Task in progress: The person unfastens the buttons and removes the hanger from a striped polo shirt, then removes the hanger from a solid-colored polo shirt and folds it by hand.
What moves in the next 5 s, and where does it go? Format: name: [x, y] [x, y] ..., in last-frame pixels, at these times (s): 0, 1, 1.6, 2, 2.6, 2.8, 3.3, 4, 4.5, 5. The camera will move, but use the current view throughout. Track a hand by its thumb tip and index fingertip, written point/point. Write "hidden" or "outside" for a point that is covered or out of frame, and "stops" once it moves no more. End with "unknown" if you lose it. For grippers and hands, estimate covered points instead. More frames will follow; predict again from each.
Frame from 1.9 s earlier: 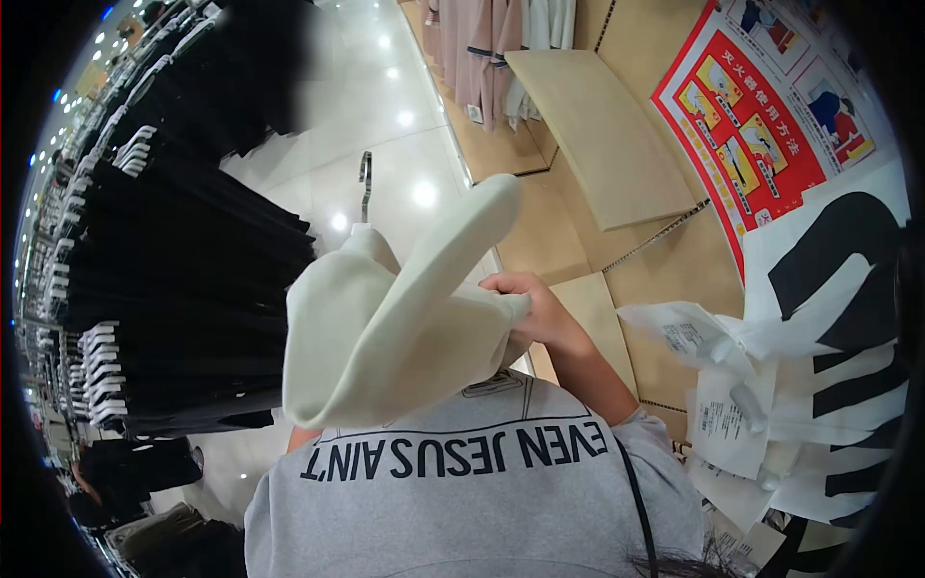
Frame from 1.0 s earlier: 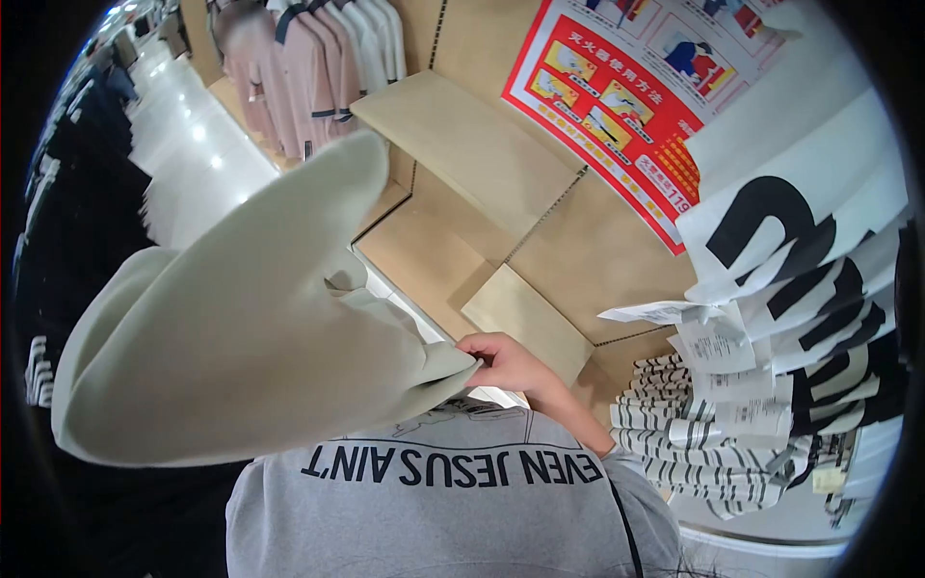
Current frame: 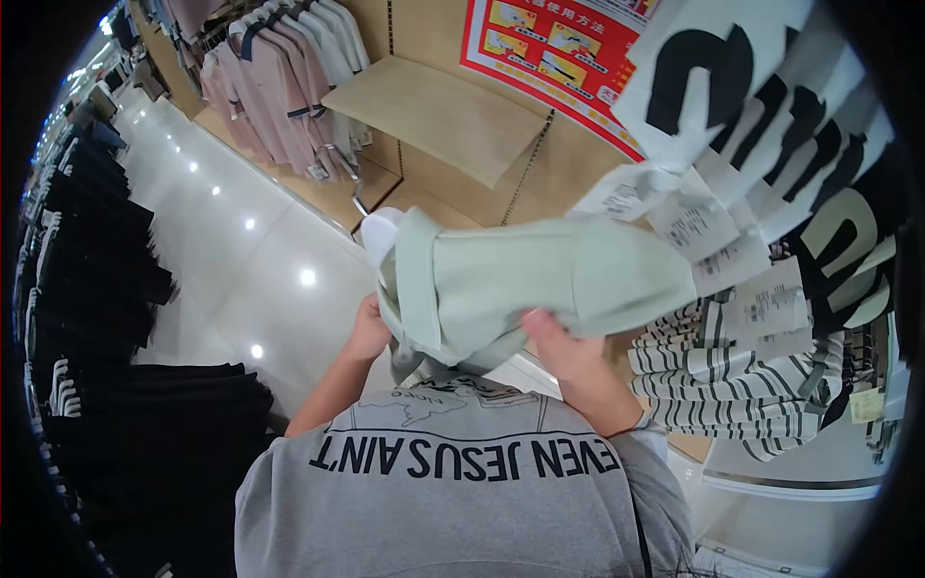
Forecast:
pale green polo shirt on a white hanger: [499, 289] [630, 355] [435, 252] [342, 218] [241, 208] [243, 209] [297, 140] [292, 97] [322, 120] [346, 119]
left hand: [412, 311]/[415, 298] [504, 370]/[502, 330] [373, 315]/[374, 264] [272, 279]/[276, 233] [165, 245]/[161, 225] [184, 238]/[181, 218] [224, 157]/[217, 137] [226, 98]/[230, 83] [235, 115]/[251, 89] [264, 94]/[276, 67]
right hand: [514, 336]/[529, 258] [753, 322]/[753, 310] [476, 271]/[486, 237] [413, 218]/[402, 205] [292, 223]/[281, 221] [310, 165]/[295, 173] [342, 171]/[332, 189] [296, 140]/[287, 149] [398, 146]/[395, 141] [326, 184]/[333, 177]

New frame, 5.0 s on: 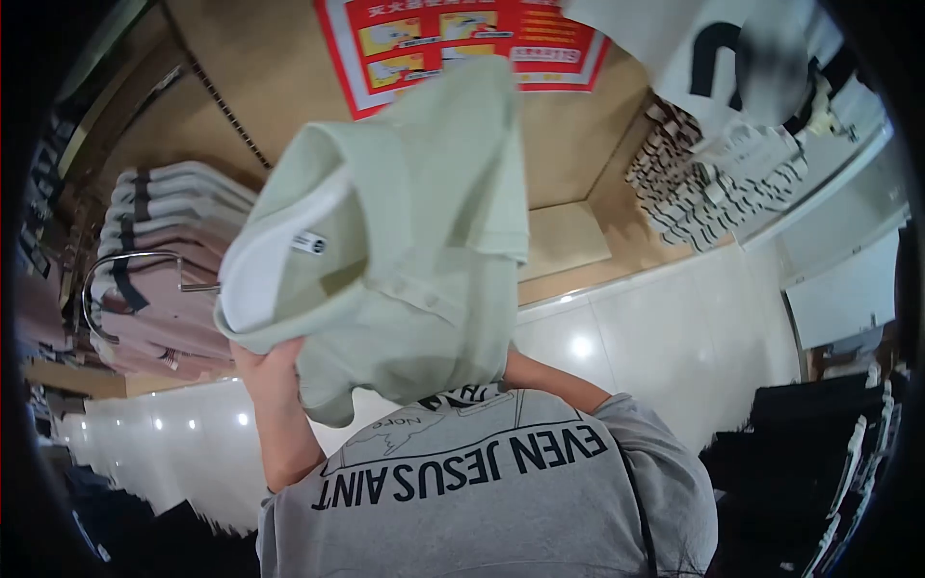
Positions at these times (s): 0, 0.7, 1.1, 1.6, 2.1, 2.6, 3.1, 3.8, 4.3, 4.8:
pale green polo shirt on a white hanger: [412, 260] [637, 325] [665, 332] [695, 336] [725, 332] [763, 330] [794, 358] [803, 319] [808, 299] [815, 321]
left hand: [296, 328]/[256, 282] [606, 342]/[602, 311] [638, 304]/[639, 287] [634, 318]/[624, 317] [698, 293]/[700, 297] [779, 321]/[777, 328] [788, 328]/[795, 317] [787, 296]/[786, 300] [816, 290]/[815, 295] [809, 310]/[806, 310]
right hand: [439, 338]/[420, 326] [630, 394]/[611, 370] [698, 354]/[685, 341] [737, 331]/[734, 321] [757, 348]/[756, 345] [750, 350]/[769, 336] [807, 359]/[800, 356] [822, 327]/[818, 326] [804, 303]/[799, 302] [823, 324]/[819, 322]

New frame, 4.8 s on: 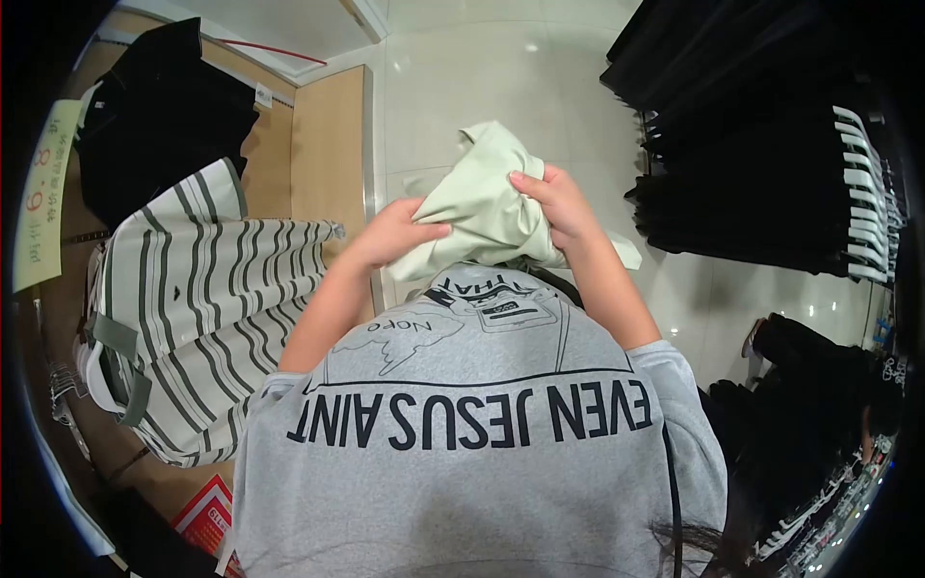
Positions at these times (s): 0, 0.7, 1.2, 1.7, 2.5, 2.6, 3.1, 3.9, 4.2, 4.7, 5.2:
pale green polo shirt on a white hanger: [484, 202] [511, 129] [405, 37] [360, 36] outside outside [305, 14] [301, 198] [339, 260] [344, 303] [307, 366]
left hand: [445, 226]/[448, 208] [490, 108]/[490, 105] [377, 27]/[384, 11] [319, 30]/[342, 27] [275, 1]/outside outside outside [294, 306]/[304, 289] [328, 358]/[324, 346] [374, 365]/[368, 360] [328, 484]/[324, 465]
right hand: [511, 175]/[499, 173] [536, 100]/[534, 104] [423, 61]/[422, 62] [389, 12]/[391, 22] outside outside/[362, 3] [327, 45]/[298, 50] [271, 151]/[272, 165] [293, 218]/[300, 227] [282, 300]/[280, 306] [273, 346]/[280, 350]

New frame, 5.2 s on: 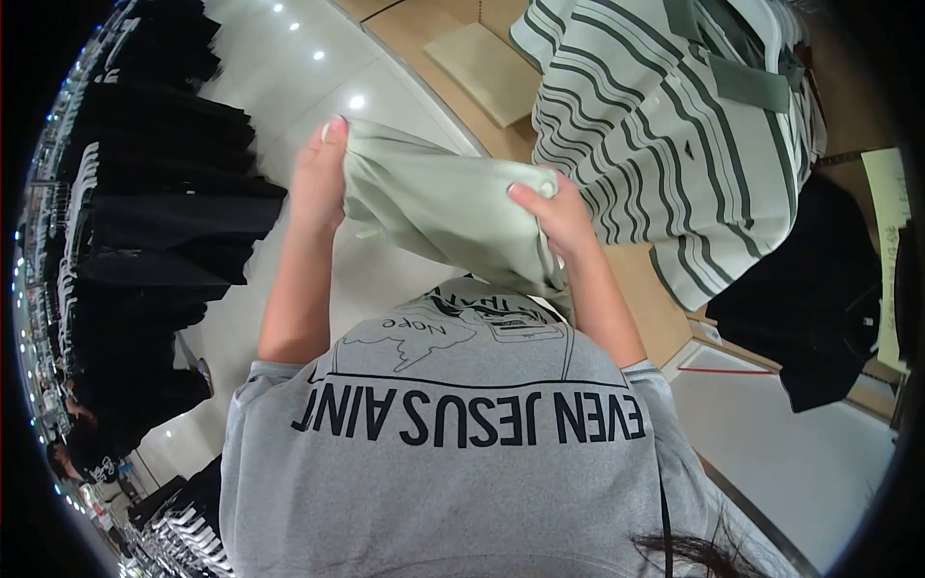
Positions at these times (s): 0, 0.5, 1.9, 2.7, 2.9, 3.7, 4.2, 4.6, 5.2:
pale green polo shirt on a white hanger: [451, 207] [432, 148] [295, 126] [302, 30] [288, 26] [235, 15] outside outside outside
left hand: [337, 118]/[362, 125] [255, 50]/[298, 37] [264, 117]/[259, 94] [266, 88]/[262, 104] [241, 103]/[239, 118] [211, 92]/[212, 100] [247, 16]/[248, 18] outside/[249, 1] outside
right hand: [510, 191]/[511, 174] [498, 150]/[497, 152] [351, 134]/[355, 149] outside outside outside outside outside outside

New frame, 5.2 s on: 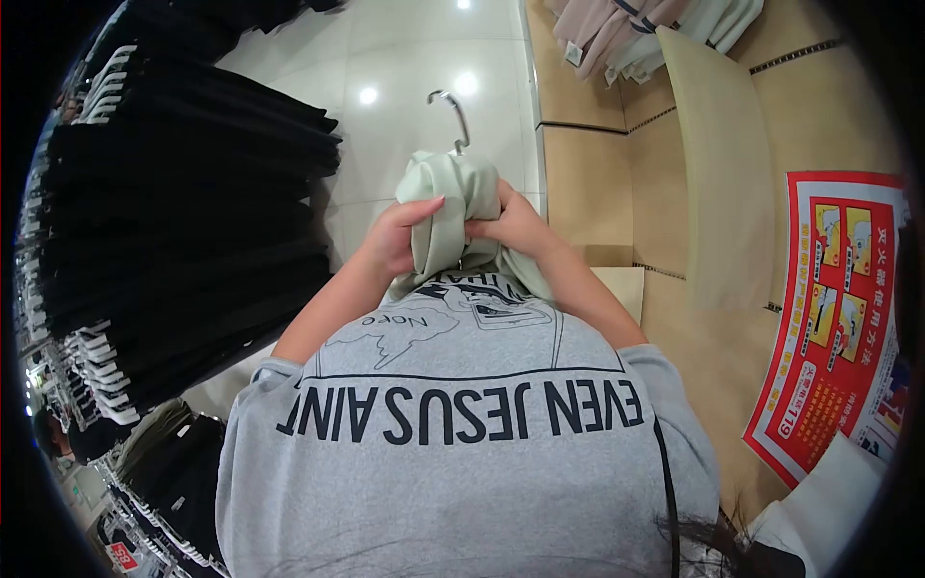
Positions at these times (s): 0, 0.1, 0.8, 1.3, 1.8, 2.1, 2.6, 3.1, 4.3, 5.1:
pale green polo shirt on a white hanger: [455, 214] [433, 194] [376, 83] [333, 52] outside outside outside outside [457, 240] [490, 390]
left hand: [431, 193]/[460, 193] [417, 160]/[440, 159] [330, 158]/[343, 151] [306, 44]/[326, 32] outside outside/[409, 3] outside outside [504, 138]/[528, 140] [542, 378]/[535, 379]
right hand: [469, 222]/[469, 195] [453, 200]/[458, 182] [426, 20]/[418, 38] [348, 60]/[358, 46] outside outside outside outside [461, 306]/[468, 296] [473, 441]/[471, 433]

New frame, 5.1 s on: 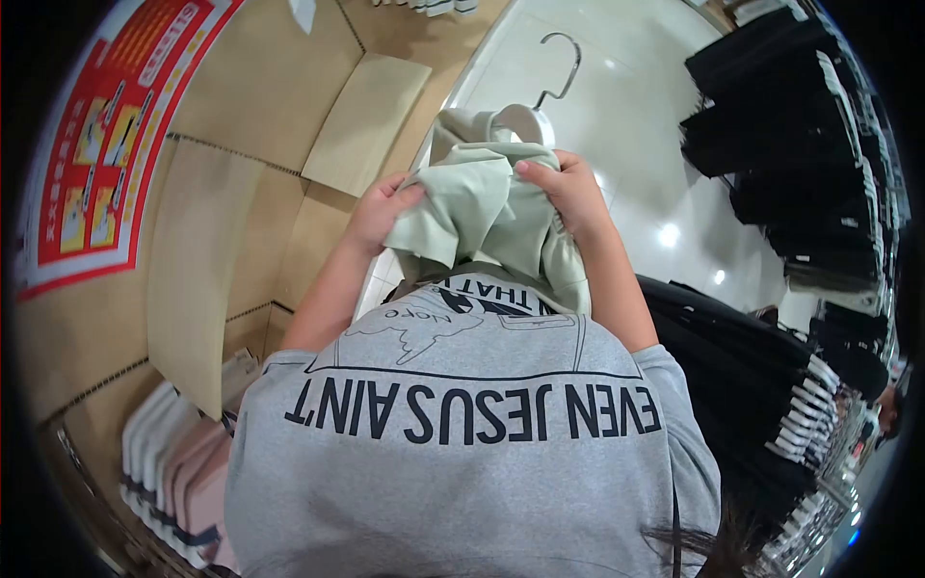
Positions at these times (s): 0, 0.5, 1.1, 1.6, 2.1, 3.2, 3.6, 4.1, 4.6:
pale green polo shirt on a white hanger: [477, 205] [514, 154] [616, 99] [671, 84] [646, 18] outside [697, 8] [701, 3] outside
left hand: [420, 188]/[429, 185] [459, 71]/[514, 83] [595, 70]/[591, 71] [666, 50]/[670, 63] outside outside [675, 1]/outside [693, 4]/[685, 4] outside
right hand: [521, 165]/[520, 168] [551, 149]/[552, 144] [635, 93]/[623, 93] [675, 80]/[663, 83] [666, 32]/[659, 36] outside [704, 2]/[711, 10] outside/[712, 2] outside

